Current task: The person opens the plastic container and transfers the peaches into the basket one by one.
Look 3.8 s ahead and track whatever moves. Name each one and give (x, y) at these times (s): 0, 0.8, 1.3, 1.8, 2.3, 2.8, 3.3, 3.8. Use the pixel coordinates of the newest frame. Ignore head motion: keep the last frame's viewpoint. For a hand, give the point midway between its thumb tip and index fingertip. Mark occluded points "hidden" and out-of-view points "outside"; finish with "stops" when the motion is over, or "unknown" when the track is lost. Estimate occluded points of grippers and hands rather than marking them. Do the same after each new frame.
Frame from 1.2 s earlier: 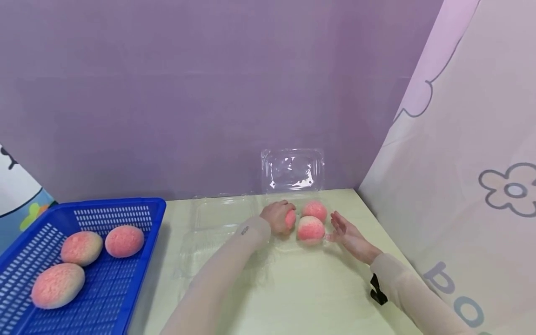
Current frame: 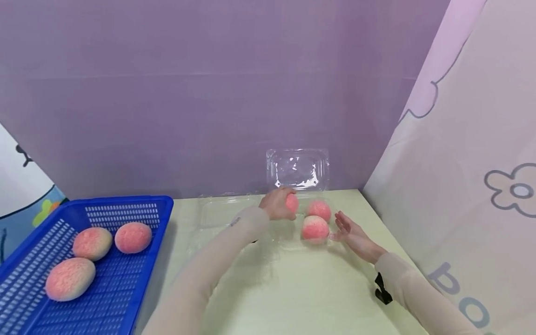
pink peach: (290, 204) (280, 202) (272, 212) (262, 215) (251, 215) (232, 216) (205, 220) hidden
left hand: (294, 205) (285, 205) (277, 215) (267, 218) (258, 218) (239, 219) (214, 221) unknown

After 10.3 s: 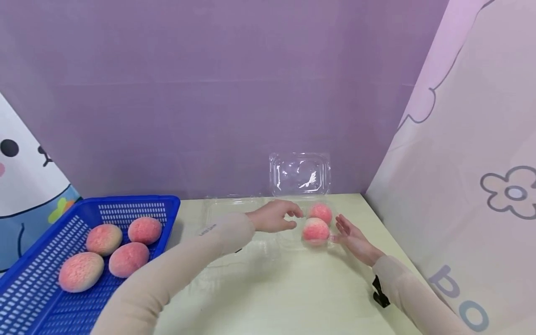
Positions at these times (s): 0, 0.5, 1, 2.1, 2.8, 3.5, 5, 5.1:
pink and cream peach: (316, 232) (316, 232) (317, 232) (311, 230) (302, 228) (301, 226) (297, 216) (295, 215)
left hand: (298, 221) (314, 221) (321, 228) (316, 231) (307, 227) (304, 227) (301, 220) (298, 219)

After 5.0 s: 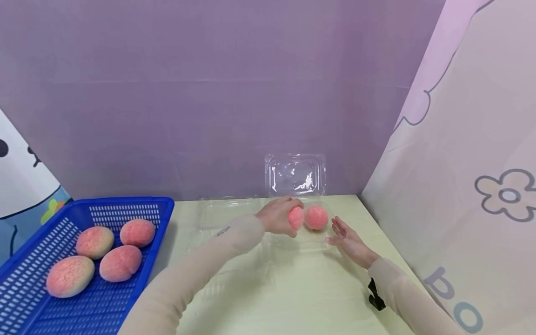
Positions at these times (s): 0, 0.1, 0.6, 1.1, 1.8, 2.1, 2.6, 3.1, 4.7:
pink and cream peach: (294, 218) (292, 217) (276, 215) (246, 214) (198, 223) (178, 228) (156, 235) (132, 239) (49, 297)
left hand: (298, 222) (295, 221) (279, 218) (251, 216) (205, 221) (185, 226) (165, 229) (142, 232) (65, 282)

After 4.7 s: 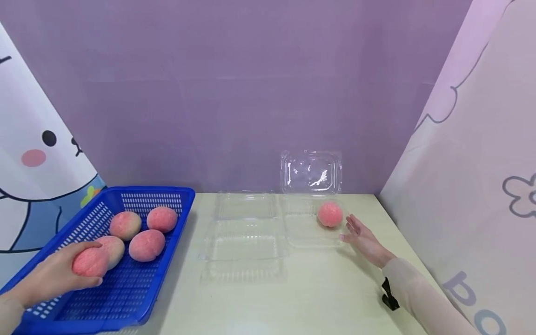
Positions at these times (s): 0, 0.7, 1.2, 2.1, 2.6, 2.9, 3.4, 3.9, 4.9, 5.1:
pink and cream peach: (90, 263) (83, 277) (85, 283) (85, 284) (88, 283) (119, 269) stops
left hand: (100, 259) (95, 273) (99, 276) (95, 275) (92, 276) (90, 269) (143, 234) (224, 216) (305, 208) (311, 207)

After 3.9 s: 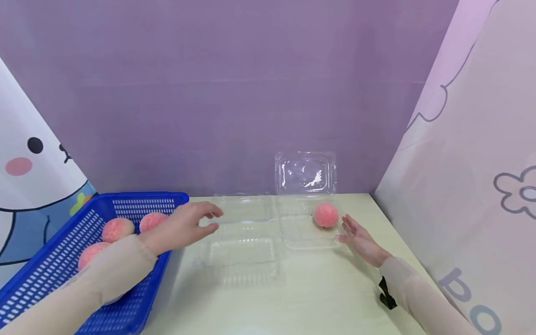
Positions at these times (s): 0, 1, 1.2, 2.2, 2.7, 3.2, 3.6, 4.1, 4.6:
pink peach: (326, 215) (326, 215) (326, 215) (327, 216) (329, 218) (329, 228) (327, 227) (328, 223) (326, 216)
left hand: (219, 221) (301, 209) (306, 208) (328, 214) (332, 218) (335, 232) (332, 232) (331, 228) (327, 220)

